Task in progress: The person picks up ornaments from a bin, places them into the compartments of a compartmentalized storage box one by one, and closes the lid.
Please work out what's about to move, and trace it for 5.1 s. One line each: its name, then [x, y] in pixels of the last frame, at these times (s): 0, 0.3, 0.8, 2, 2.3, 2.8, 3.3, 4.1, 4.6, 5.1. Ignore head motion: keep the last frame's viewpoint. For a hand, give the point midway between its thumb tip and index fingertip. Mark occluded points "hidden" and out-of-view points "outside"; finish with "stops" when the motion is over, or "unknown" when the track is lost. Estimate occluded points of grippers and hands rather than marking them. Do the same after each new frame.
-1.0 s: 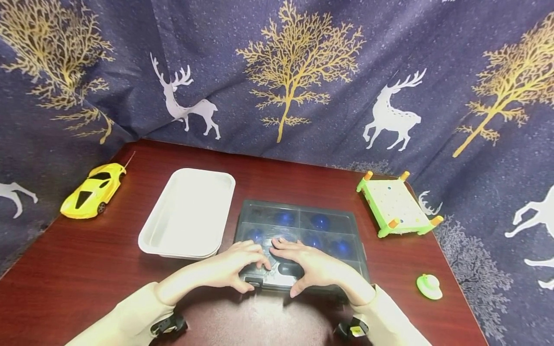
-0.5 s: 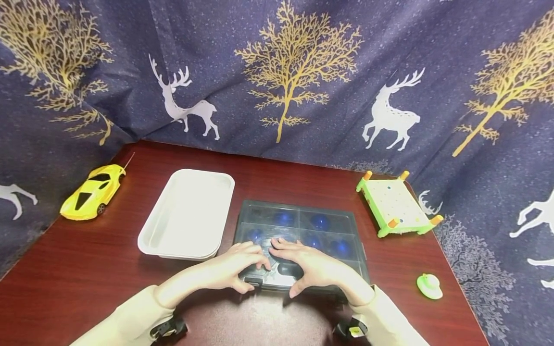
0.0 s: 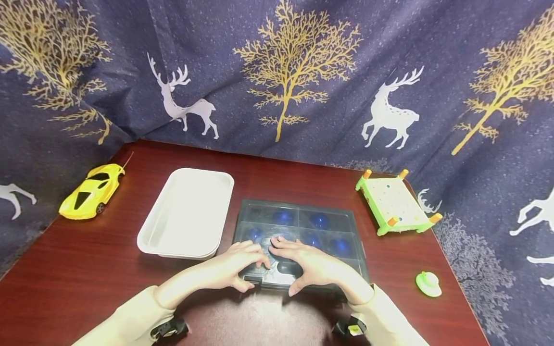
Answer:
left hand: [259, 280] [259, 280] [259, 280] [333, 297] [343, 299] [341, 290] [343, 287] [346, 292] stops
right hand: [279, 272] [281, 272] [313, 266] [342, 266] stops

